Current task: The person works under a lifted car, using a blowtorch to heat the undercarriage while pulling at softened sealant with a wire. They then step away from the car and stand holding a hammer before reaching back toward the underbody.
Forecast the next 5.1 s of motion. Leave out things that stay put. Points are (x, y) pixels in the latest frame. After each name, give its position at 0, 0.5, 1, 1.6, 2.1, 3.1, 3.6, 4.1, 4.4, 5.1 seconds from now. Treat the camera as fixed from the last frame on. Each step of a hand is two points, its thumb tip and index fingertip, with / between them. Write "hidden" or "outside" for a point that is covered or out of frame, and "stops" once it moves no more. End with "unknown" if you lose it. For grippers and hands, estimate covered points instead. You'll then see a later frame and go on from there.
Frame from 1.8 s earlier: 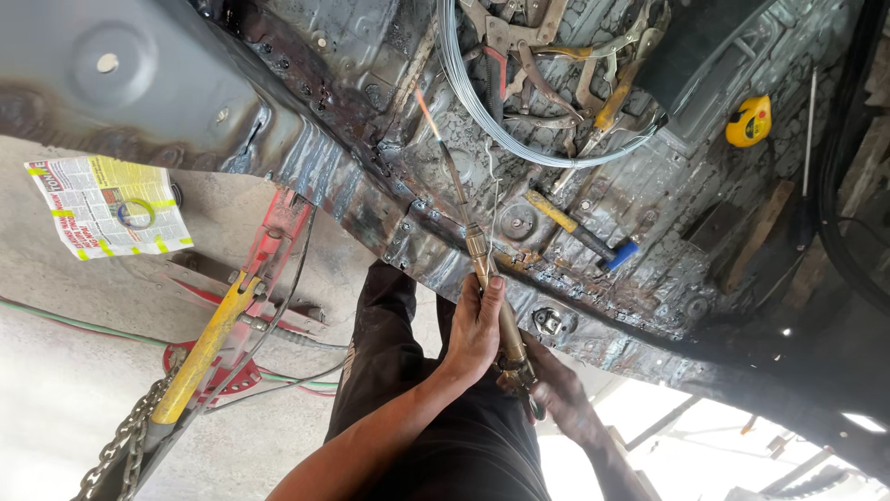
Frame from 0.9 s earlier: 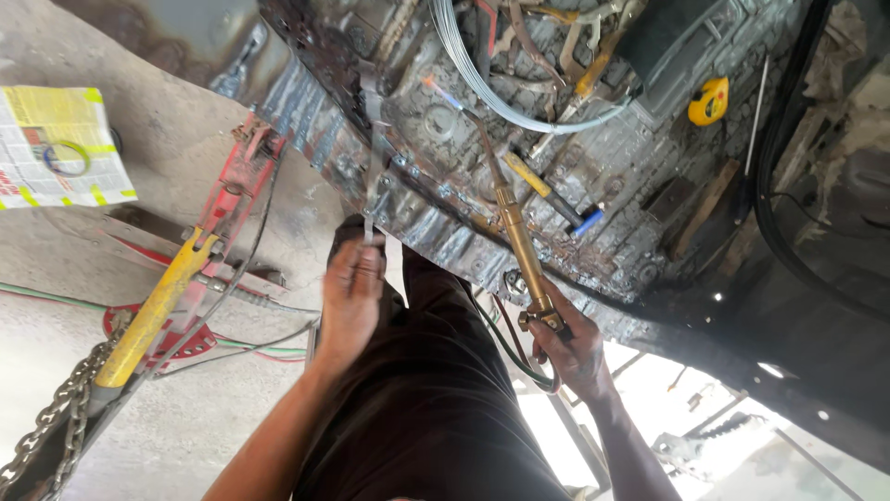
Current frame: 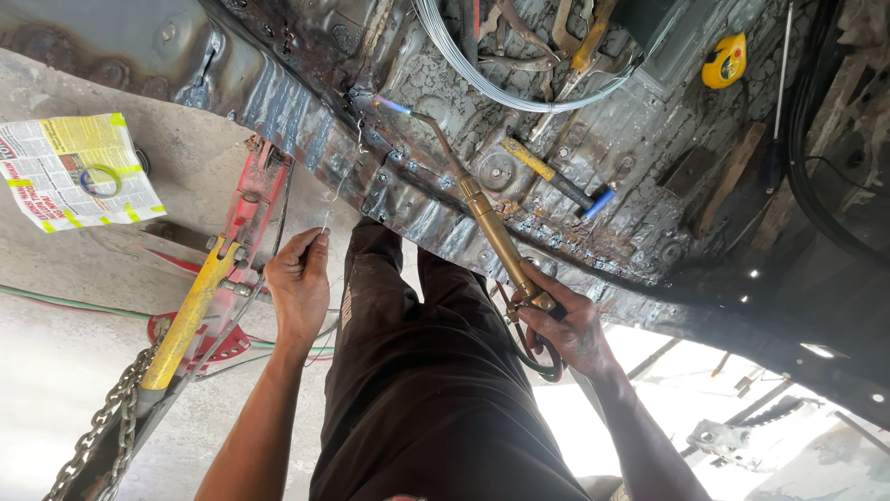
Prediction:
brass blowtorch: (491, 227) (471, 211) (478, 214) (474, 231) (433, 238) (402, 336) (367, 363) (362, 357) (360, 359) (362, 352)
thin bent wire: (346, 174) (341, 159) (343, 164) (344, 179) (396, 170) (414, 316) (343, 330) (341, 324) (338, 325) (339, 310)
yellow-handled hammer: (544, 170) (544, 170) (544, 170) (544, 170) (544, 170) (495, 184) (409, 142) (389, 127) (395, 128) (422, 141)
left hand: (322, 238)/(325, 233) (326, 223)/(328, 221) (328, 229)/(333, 226) (326, 243)/(330, 241) (397, 235)/(392, 252) (444, 349)/(448, 337) (390, 363)/(405, 354) (385, 360)/(395, 346) (382, 361)/(393, 347) (389, 357)/(398, 344)
right hand: (524, 312)/(527, 268) (503, 290)/(502, 239) (509, 296)/(510, 245) (504, 314)/(504, 263) (444, 323)/(457, 263) (512, 209)/(509, 181) (428, 170)/(418, 131) (414, 158)/(406, 116) (416, 159)/(408, 116) (433, 171)/(427, 131)

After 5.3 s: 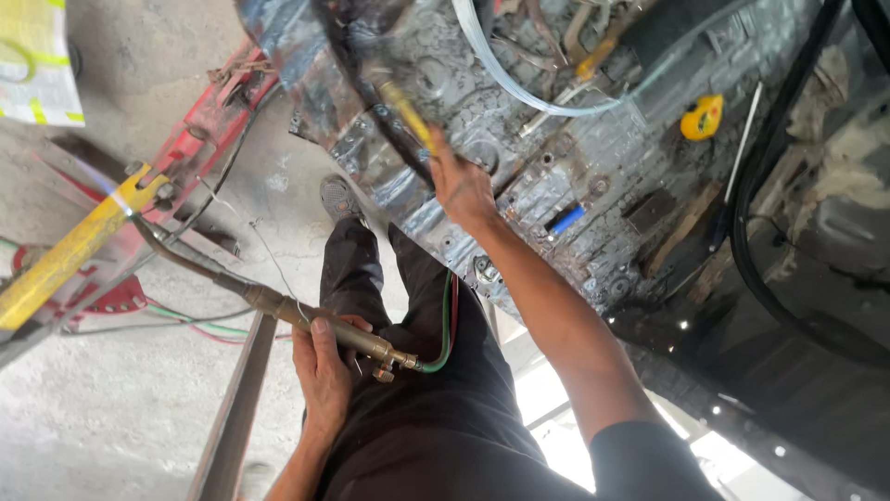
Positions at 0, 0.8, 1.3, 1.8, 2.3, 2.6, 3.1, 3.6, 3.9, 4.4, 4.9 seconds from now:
brass blowtorch: (292, 312) (304, 321) (300, 328) (283, 332) (446, 305) (516, 290) (511, 400) (559, 373) (523, 282) (558, 128) (529, 101)
thin bent wire: (268, 253) (266, 252) (272, 265) (258, 264) (371, 162) (491, 178) (500, 218) (508, 253) (495, 239) (392, 46) (368, 94)
yellow-handled hammer: (412, 118) (431, 146) (442, 126) (464, 147) (491, 166) stops
left hand: (318, 321)/(332, 317) (328, 325)/(344, 325) (324, 330)/(339, 327) (312, 331)/(329, 330) (424, 309)/(423, 304) (473, 286)/(451, 291) (508, 373)/(495, 374) (457, 368)/(456, 366) (459, 317)/(461, 317) (471, 28)/(476, 20) (512, 129)/(505, 89)
right hand: (424, 143)/(429, 94) (450, 171)/(448, 126) (455, 160)/(457, 117) (468, 180)/(478, 141) (472, 317)/(463, 275) (439, 363)/(460, 323) (471, 383)/(484, 353) (474, 412)/(500, 375) (476, 328)/(488, 304) (523, 179)/(508, 155) (501, 145)/(512, 131)

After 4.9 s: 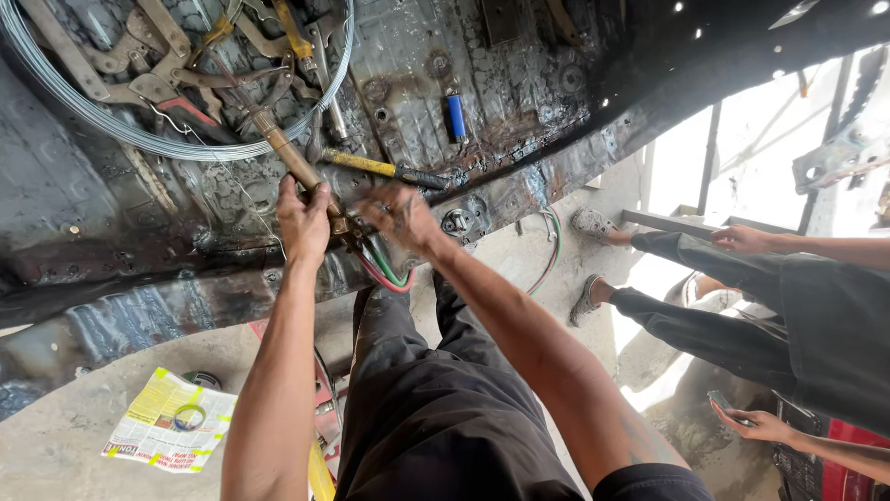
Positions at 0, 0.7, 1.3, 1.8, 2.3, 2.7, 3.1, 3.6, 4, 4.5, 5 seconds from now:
brass blowtorch: (291, 157) (289, 193) stops
yellow-handled hammer: (375, 167) (487, 246) (572, 341) (610, 342) (603, 325) (625, 319) (628, 306) (606, 322) (612, 339) (679, 321) (679, 314)
left hand: (330, 159)/(296, 143) (319, 216)/(289, 180) (531, 364)/(532, 363) (556, 346)/(557, 339) (574, 339)/(592, 324) (612, 325)/(609, 324) (605, 320)/(598, 318) (571, 286)/(563, 281) (598, 292)/(589, 283) (647, 302)/(635, 298) (698, 336)/(687, 333)
right hand: (335, 185)/(334, 158) (512, 291)/(522, 283) (614, 375)/(617, 366) (644, 383)/(639, 379) (645, 368)/(638, 368) (668, 358)/(658, 358) (667, 341)/(661, 344) (631, 350)/(624, 356) (644, 374)/(633, 373) (728, 361)/(712, 358) (737, 352)/(727, 351)

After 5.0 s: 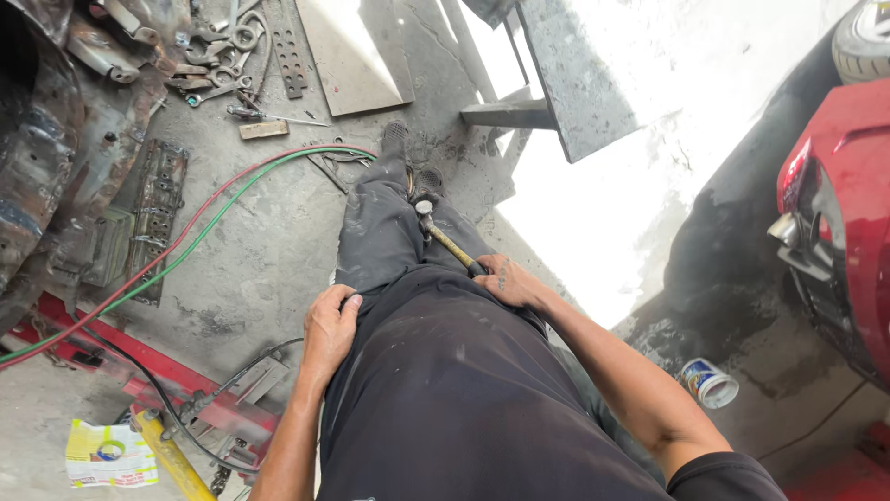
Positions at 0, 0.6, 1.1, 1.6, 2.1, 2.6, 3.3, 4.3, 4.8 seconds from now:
yellow-handled hammer: (449, 244) (459, 246) (454, 244) (457, 236) (435, 272) (435, 284) (410, 272) (347, 284) (394, 241)
left hand: (355, 295)/(352, 293) (356, 316)/(352, 316) (322, 310)/(314, 308) (315, 230)/(310, 227) (330, 236)/(328, 230) (332, 325)/(330, 322) (295, 318)/(293, 317) (253, 346)/(252, 345) (242, 278)/(238, 248)
right hand: (477, 282)/(481, 281) (474, 284)/(484, 287) (458, 281)/(461, 282) (440, 279)/(438, 281) (432, 314)/(425, 317) (444, 323)/(440, 325) (418, 311)/(417, 313) (361, 320)/(363, 321) (386, 270)/(386, 277)

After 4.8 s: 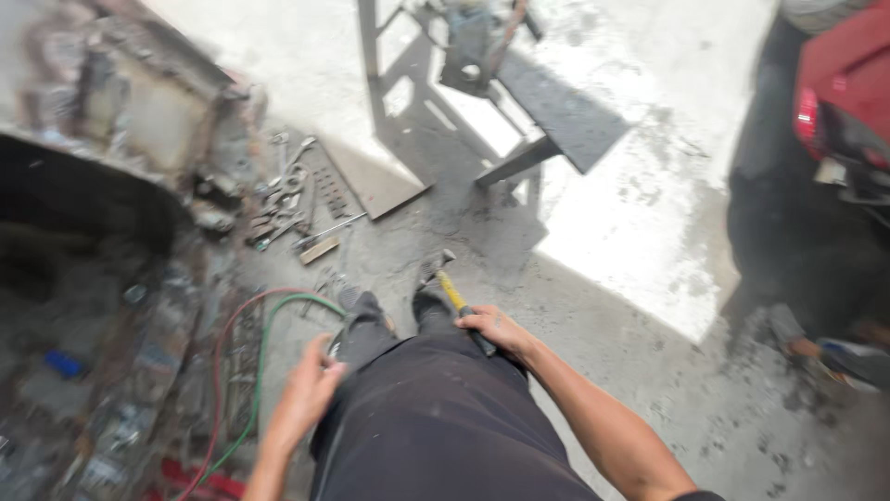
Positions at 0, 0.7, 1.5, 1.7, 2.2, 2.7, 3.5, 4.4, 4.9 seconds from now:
yellow-handled hammer: (453, 294) (473, 308) (446, 311) (454, 303) (448, 304) (455, 301) (452, 304) (441, 304) (452, 322)
left hand: (335, 360)/(326, 335) (283, 307)/(260, 260) (295, 425)/(291, 416) (336, 415)/(334, 405) (343, 413)/(341, 402) (351, 396)/(347, 388) (340, 379)/(333, 367) (352, 372)/(346, 352) (361, 354)/(362, 350)
right hand: (454, 321)/(456, 329) (472, 332)/(474, 339) (454, 339)/(461, 347) (461, 330)/(464, 338) (463, 329)/(469, 336) (470, 329)/(469, 333) (464, 333)/(468, 339) (452, 336)/(456, 341) (473, 359)/(485, 354)

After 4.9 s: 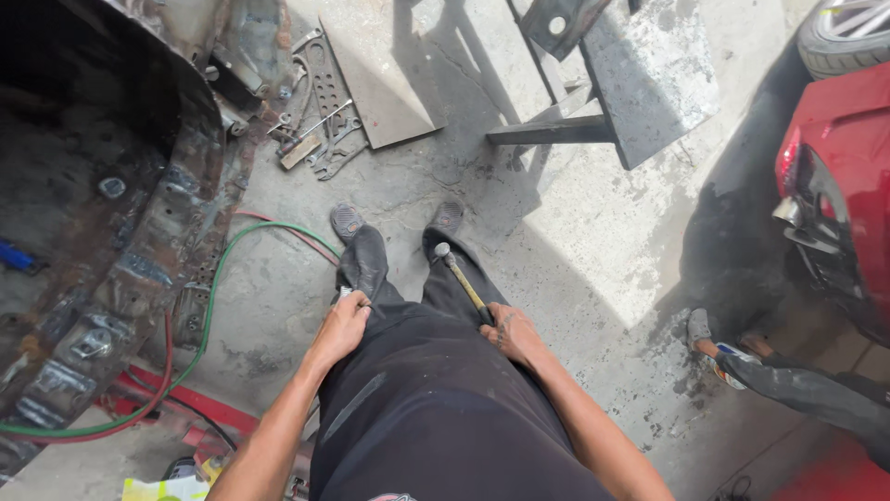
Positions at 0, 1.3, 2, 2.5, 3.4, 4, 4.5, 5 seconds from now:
yellow-handled hammer: (466, 287) (504, 320) (466, 311) (459, 312) (450, 165) hidden hidden hidden
left hand: (369, 306)/(368, 301) (481, 352)/(489, 337) (435, 344)/(437, 330) (447, 355)/(450, 327) (350, 267)/(345, 257) (322, 210)/(313, 203) (313, 219)/(306, 211) (3, 197)/outside
right hand: (483, 328)/(494, 324) (531, 355)/(520, 348) (488, 339)/(489, 331) (473, 350)/(469, 345) (459, 176)/(457, 170) (452, 157)/(449, 153) unknown

